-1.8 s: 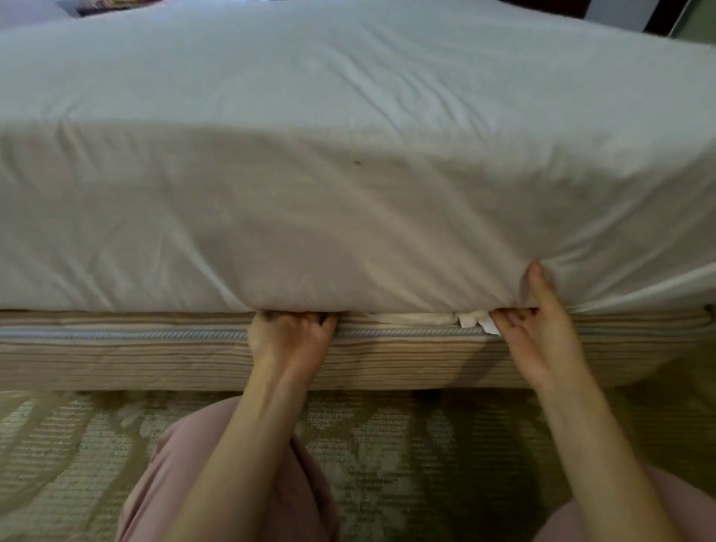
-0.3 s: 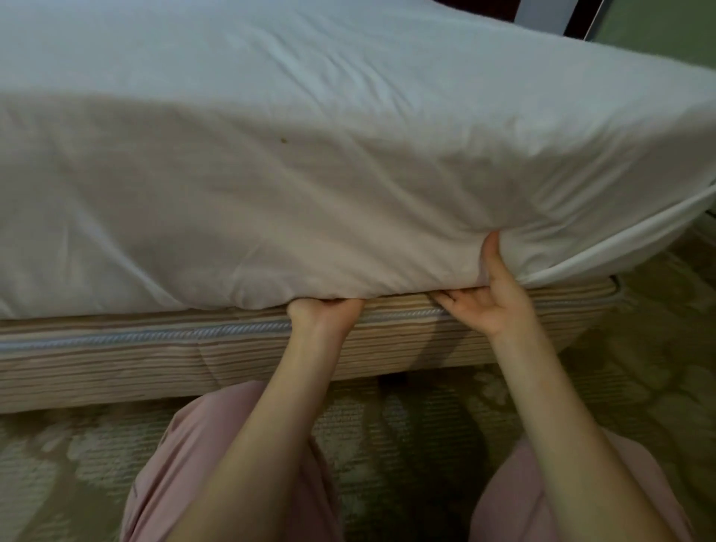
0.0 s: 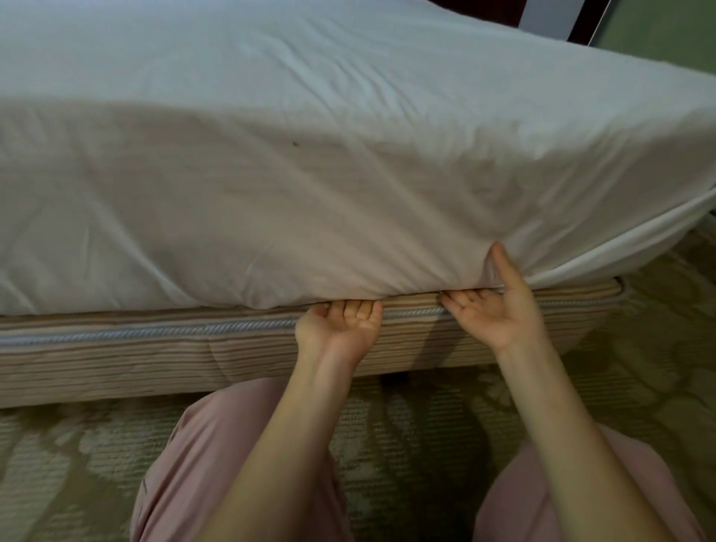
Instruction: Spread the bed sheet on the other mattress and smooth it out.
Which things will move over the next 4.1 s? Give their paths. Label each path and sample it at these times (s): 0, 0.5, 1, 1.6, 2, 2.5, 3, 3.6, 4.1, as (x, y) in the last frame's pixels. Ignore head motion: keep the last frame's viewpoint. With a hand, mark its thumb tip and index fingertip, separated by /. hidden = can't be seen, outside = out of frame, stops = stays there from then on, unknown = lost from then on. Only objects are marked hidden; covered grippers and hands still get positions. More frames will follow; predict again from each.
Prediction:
white bed sheet: (330, 140) (320, 144) (307, 127) (309, 161) stops
left hand: (332, 298)/(359, 280) (337, 272)/(360, 250) (330, 291)/(358, 286) (239, 35)/(239, 54) (255, 41)/(263, 47) (200, 43)/(188, 38) unknown
right hand: (494, 242)/(464, 258) (488, 236)/(454, 234) (477, 237)/(440, 257) (349, 46)/(364, 64) (376, 42)/(389, 53) (417, 55)/(426, 64) outside unknown

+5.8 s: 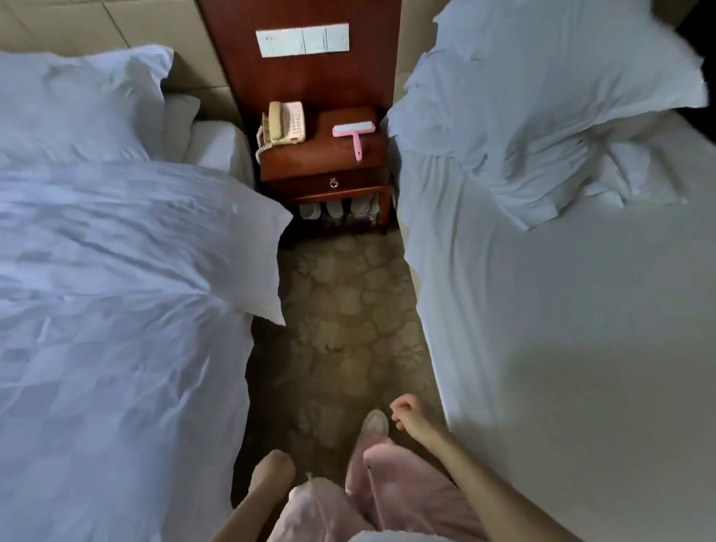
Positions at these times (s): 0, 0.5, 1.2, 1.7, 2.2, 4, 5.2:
white bed sheet: (582, 346) (582, 346) (582, 346) (582, 346) (456, 236) (448, 255) (439, 254)

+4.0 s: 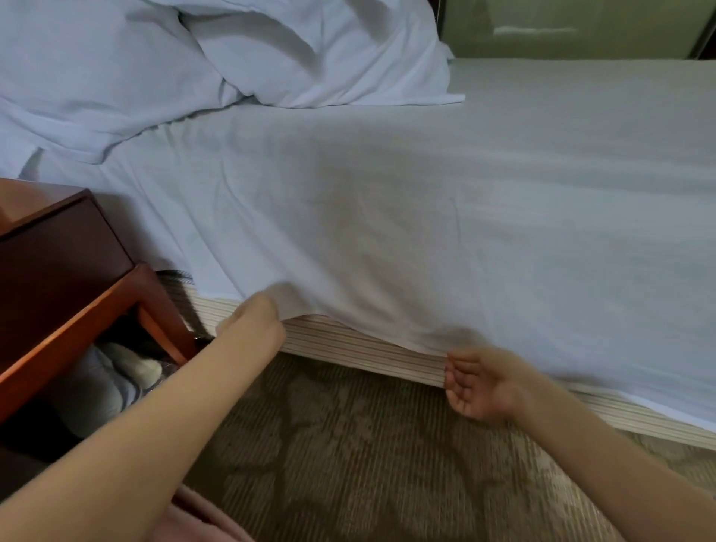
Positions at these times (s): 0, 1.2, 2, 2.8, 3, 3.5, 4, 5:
white bed sheet: (447, 218) (449, 222) (433, 216) (398, 214) (404, 206) (413, 207) (435, 207) (533, 209)
left hand: (260, 307)/(255, 317) (319, 235)/(350, 281) (312, 264)/(315, 288) (258, 271)/(266, 266) (262, 283)/(264, 277) (248, 286)/(253, 281) (283, 303)/(291, 303) (512, 337)/(524, 336)
right hand: (442, 361)/(445, 365) (487, 297)/(474, 291) (464, 314)/(460, 305) (460, 331)/(460, 323) (462, 329)/(459, 323) (463, 331)/(461, 323) (467, 332)/(458, 323) (590, 347)/(579, 336)

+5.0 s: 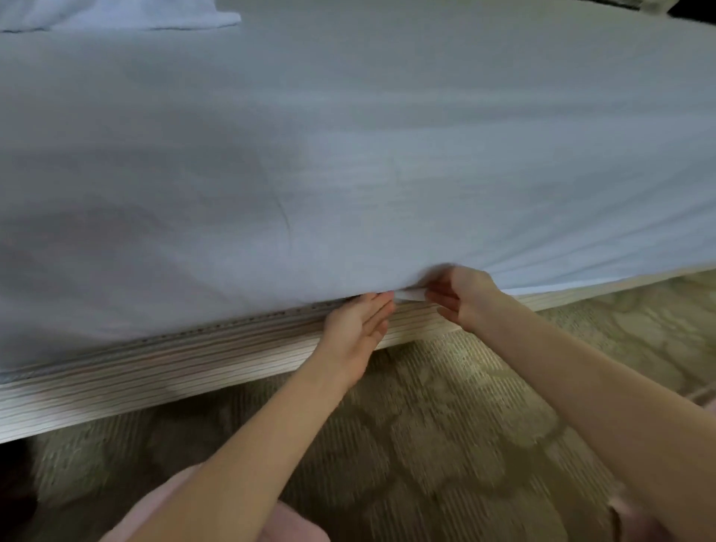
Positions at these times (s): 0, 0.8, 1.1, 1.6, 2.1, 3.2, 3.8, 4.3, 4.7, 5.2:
white bed sheet: (358, 156) (537, 150) (550, 143) (522, 144) (515, 154) (566, 144) (670, 137) (705, 135) (684, 136) (683, 146)
left hand: (375, 298)/(385, 292) (453, 280)/(456, 262) (452, 270)/(450, 264) (440, 267)/(452, 261) (458, 244)/(474, 231) (645, 250)/(662, 243) (665, 244)/(651, 231) (684, 239)/(690, 230) (678, 243)/(655, 238) (677, 234)/(663, 233)
right hand: (439, 281)/(428, 274) (606, 237)/(601, 236) (609, 237)/(611, 231) (607, 236)/(586, 230) (619, 204)/(558, 204) (707, 242)/(711, 237) (712, 228)/(704, 242) (713, 224)/outside (707, 229)/(706, 235) outside

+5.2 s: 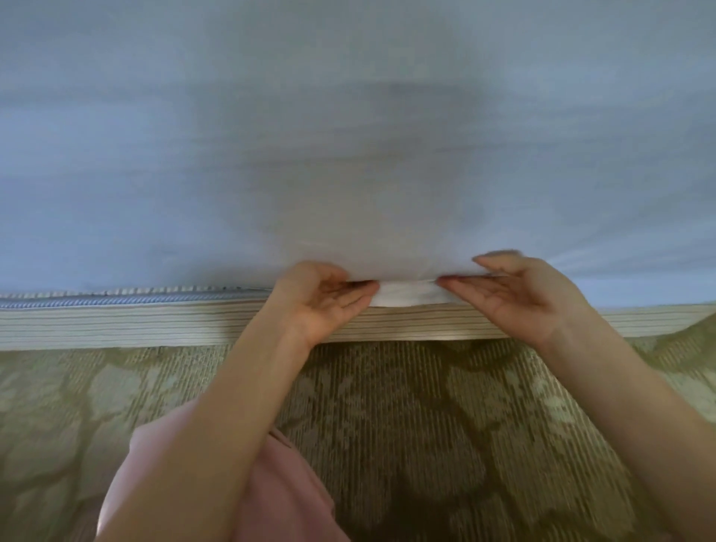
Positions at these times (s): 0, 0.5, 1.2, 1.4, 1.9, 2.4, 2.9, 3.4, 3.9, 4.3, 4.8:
white bed sheet: (358, 145) (357, 128) (378, 121) (376, 124) (430, 115) (563, 100) (613, 119) (585, 104) (588, 118) (574, 127) (550, 126)
left hand: (352, 281)/(362, 275) (388, 268)/(390, 238) (381, 279)/(400, 271) (418, 282)/(435, 271) (551, 294)/(573, 293) (618, 272)/(642, 272) (617, 284)/(642, 284) (595, 260)/(598, 262) (626, 269)/(619, 249) (645, 266)/(642, 232) (531, 277)/(553, 275)
right hand: (467, 265)/(478, 258) (450, 242)/(438, 217) (442, 253)/(429, 234) (467, 270)/(457, 259) (680, 292)/(678, 296) outside outside outside outside/(700, 210) outside outside

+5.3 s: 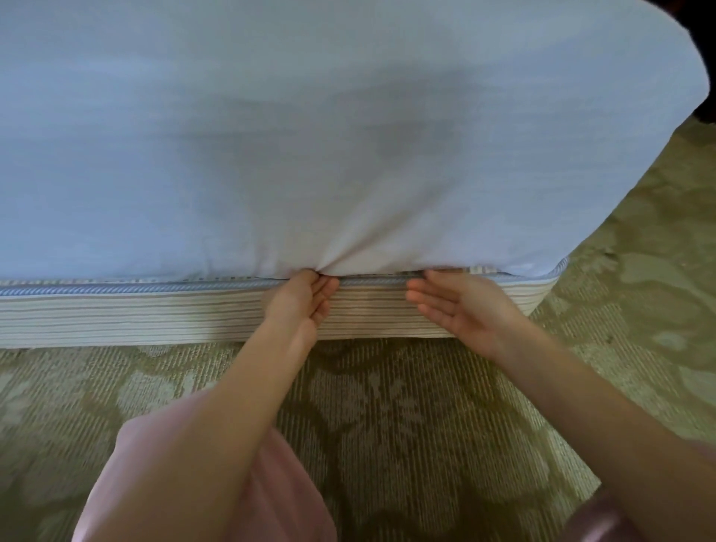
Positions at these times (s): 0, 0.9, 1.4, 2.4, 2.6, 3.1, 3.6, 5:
white bed sheet: (324, 134) (321, 142) (320, 126) (335, 137) (334, 136) (336, 136) (341, 139) (321, 86)
left hand: (315, 272)/(320, 270) (326, 283)/(347, 277) (334, 270)/(338, 250) (335, 268)/(336, 252) (335, 268)/(336, 251) (338, 268)/(337, 250) (338, 270)/(335, 257) outside
right hand: (427, 275)/(421, 273) (412, 273)/(405, 280) (458, 276)/(455, 264) (517, 268)/(520, 273) (522, 272)/(528, 271) (524, 267)/(529, 273) (524, 269)/(522, 272) outside

